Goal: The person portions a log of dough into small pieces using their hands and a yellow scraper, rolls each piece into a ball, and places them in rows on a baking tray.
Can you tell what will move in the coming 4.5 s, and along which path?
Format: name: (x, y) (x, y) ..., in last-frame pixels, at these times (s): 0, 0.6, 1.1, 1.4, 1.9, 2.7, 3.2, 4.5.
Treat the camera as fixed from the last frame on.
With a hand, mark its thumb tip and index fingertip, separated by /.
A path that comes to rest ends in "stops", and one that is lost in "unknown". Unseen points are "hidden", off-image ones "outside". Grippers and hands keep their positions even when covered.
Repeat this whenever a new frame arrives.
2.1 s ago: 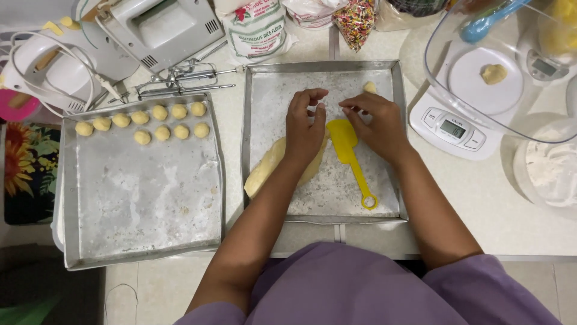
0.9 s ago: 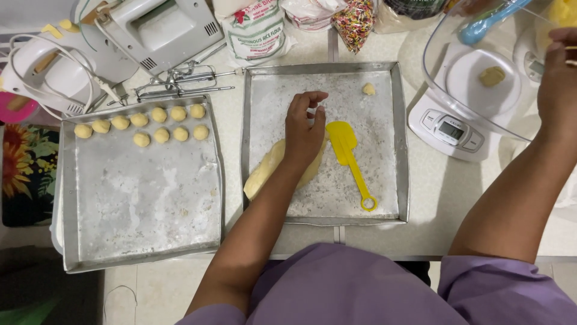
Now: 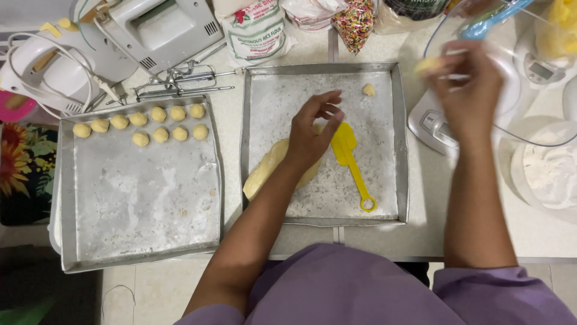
yellow plastic scraper: (350, 158) (350, 158) (358, 154) (368, 125) (345, 115) (360, 138) stops
dough portion: (430, 66) (342, 113) (337, 109) (340, 117) (338, 120) (362, 109) (492, 81) (492, 81)
left hand: (340, 115)/(339, 95) (339, 111)/(341, 103) (338, 117)/(340, 105) (342, 122)/(342, 114) (340, 124)/(340, 118) (350, 121)/(350, 109) (339, 116)/(344, 108) (327, 111)/(336, 106)
right hand: (430, 73)/(446, 53) (352, 110)/(353, 100) (355, 146)/(362, 128) (369, 116)/(370, 104) (353, 119)/(348, 112) (368, 103)/(364, 89) (501, 58)/(509, 58) (359, 103)/(355, 99)

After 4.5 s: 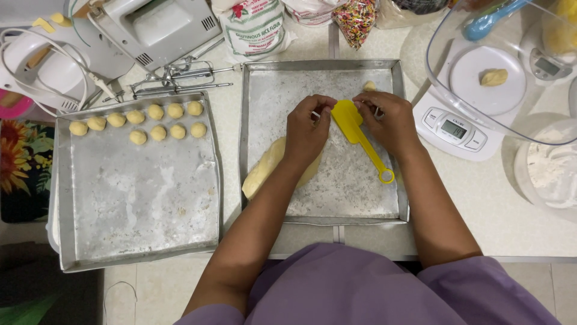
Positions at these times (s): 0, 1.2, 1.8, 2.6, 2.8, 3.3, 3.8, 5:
yellow plastic scraper: (360, 136) (359, 126) (360, 102) (363, 125) stops
dough portion: (493, 78) (493, 78) (493, 78) (493, 78) (493, 78) (493, 78) (493, 78) (446, 59)
right hand: (358, 101)/(355, 97) (346, 126)/(341, 99) (346, 114)/(346, 113) (509, 72)/(507, 70) (454, 74)/(442, 64) (354, 109)/(347, 105) (354, 110)/(347, 106) (436, 65)/(437, 60)

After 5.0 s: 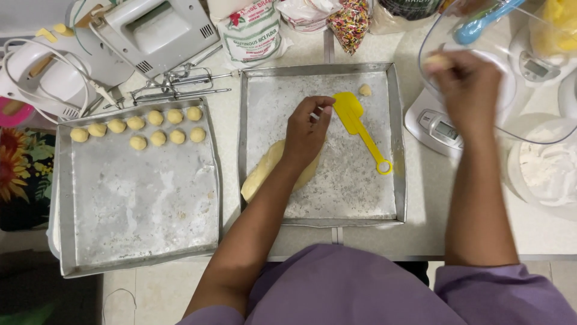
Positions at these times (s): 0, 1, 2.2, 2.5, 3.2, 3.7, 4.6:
dough portion: (437, 62) (336, 114) (342, 111) (344, 112) (343, 108) (343, 116) (340, 109)
left hand: (328, 109)/(334, 103) (340, 118)/(337, 113) (341, 116)/(337, 107) (339, 112)/(334, 114) (339, 113)/(335, 105) (338, 116)/(336, 113) (335, 109)/(333, 100)
right hand: (428, 69)/(428, 64) (339, 112)/(339, 103) (347, 110)/(350, 108) (350, 105)/(353, 98) (342, 111)/(345, 93) (351, 105)/(352, 100) (338, 114)/(340, 101)

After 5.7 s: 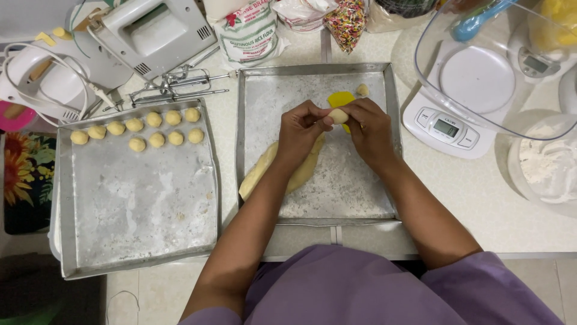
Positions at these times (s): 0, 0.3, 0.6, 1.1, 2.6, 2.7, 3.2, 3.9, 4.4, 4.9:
left hand: (334, 117)/(331, 115) (337, 117)/(335, 112) (330, 115)/(328, 111) (332, 114)/(332, 104) (337, 110)/(331, 102) (336, 109)/(331, 100) (332, 111)/(336, 107) (334, 111)/(332, 102) (337, 116)/(335, 98) (333, 112)/(333, 104)
right hand: (343, 114)/(336, 107) (340, 113)/(342, 98) (330, 125)/(342, 99) (332, 117)/(338, 106) (329, 120)/(330, 97) (333, 114)/(335, 96) (340, 107)/(338, 104) (342, 108)/(338, 100) (341, 108)/(342, 102) (330, 119)/(335, 101)

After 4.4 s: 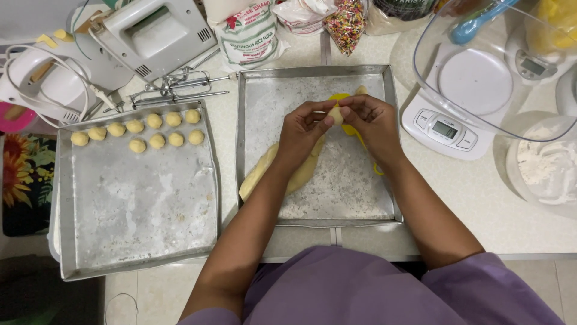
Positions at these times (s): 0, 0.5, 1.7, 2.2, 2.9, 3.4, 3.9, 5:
yellow plastic scraper: (351, 129) (351, 129) (351, 129) (351, 129) (351, 129) (351, 129) (351, 129) (339, 132)
dough portion: (335, 115) (332, 113) (116, 148) stops
small dough scrap: (361, 90) (361, 90) (361, 90) (361, 90) (340, 107) (323, 120) hidden hidden
left hand: (337, 117)/(335, 99) (332, 113)/(332, 105) (115, 148)/(107, 143) (113, 150)/(103, 144) (324, 148)/(301, 125) (306, 146)/(310, 133) (305, 146)/(310, 127) (317, 143)/(314, 128)
right hand: (340, 109)/(341, 103) (329, 120)/(334, 102) (349, 100)/(346, 90) (382, 95)/(370, 84) (361, 108)/(353, 101) (326, 123)/(324, 117) (319, 140)/(314, 139) (337, 110)/(335, 102)

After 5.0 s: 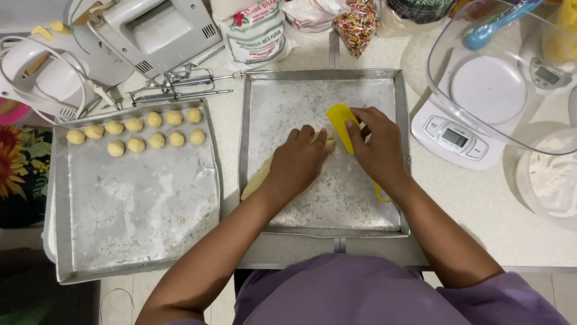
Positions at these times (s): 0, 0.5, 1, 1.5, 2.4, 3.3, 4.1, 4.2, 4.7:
yellow plastic scraper: (349, 140) (326, 139) (309, 119) (332, 158) (380, 143) (359, 131) stops
log of dough: (285, 168) (288, 171) (287, 173) (289, 177) (301, 176) stops
wedge of dough: hidden hidden hidden hidden (329, 113) hidden (354, 155) (356, 140) (343, 122)
square metal baking tray: (325, 151) (325, 151) (325, 151) (328, 163) (331, 150) stops
left hand: (325, 150)/(323, 134) (327, 150)/(320, 142) (327, 146)/(317, 142) (322, 147)/(315, 146) (323, 136)/(319, 134) (321, 134)/(316, 126) (325, 124)/(329, 115) (322, 121)/(328, 115) (316, 116)/(325, 112)
right hand: (348, 118)/(346, 109) (336, 139)/(328, 133) (321, 122)/(315, 126) (337, 153)/(331, 152) (369, 108)/(368, 92) (326, 120)/(315, 115) (358, 153)/(350, 149) (356, 139)/(349, 128) (344, 121)/(337, 102)

